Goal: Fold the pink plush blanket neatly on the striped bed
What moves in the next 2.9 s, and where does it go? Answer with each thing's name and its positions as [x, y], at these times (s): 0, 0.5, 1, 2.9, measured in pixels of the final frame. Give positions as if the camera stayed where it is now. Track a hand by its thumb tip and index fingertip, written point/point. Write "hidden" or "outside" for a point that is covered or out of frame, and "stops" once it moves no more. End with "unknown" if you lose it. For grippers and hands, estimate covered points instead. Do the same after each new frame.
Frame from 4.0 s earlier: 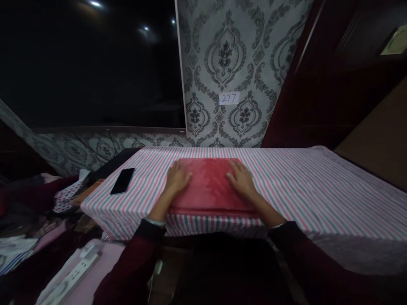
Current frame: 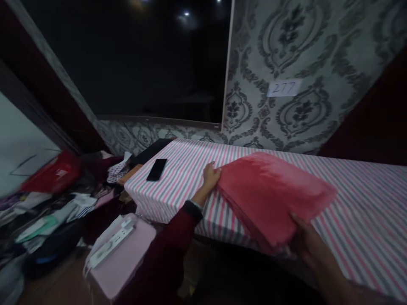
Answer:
pink plush blanket: [273, 197] [266, 190] [262, 194] [259, 195]
left hand: [220, 170]/[215, 163] [217, 184]/[217, 183] [226, 181]/[213, 173] unknown
right hand: [286, 211]/[284, 205] [274, 210]/[274, 205] [263, 217]/[264, 208] [225, 187]/[222, 173]

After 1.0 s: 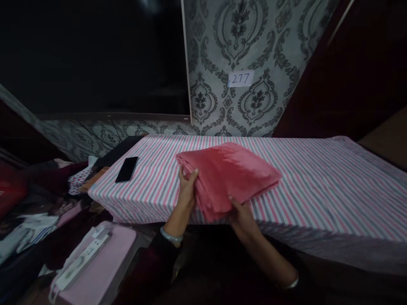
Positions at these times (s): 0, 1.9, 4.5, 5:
pink plush blanket: [226, 176] [227, 179] [271, 174] [277, 176]
right hand: [228, 196]/[230, 189] [198, 177]/[194, 164] [354, 184]/[350, 178] unknown

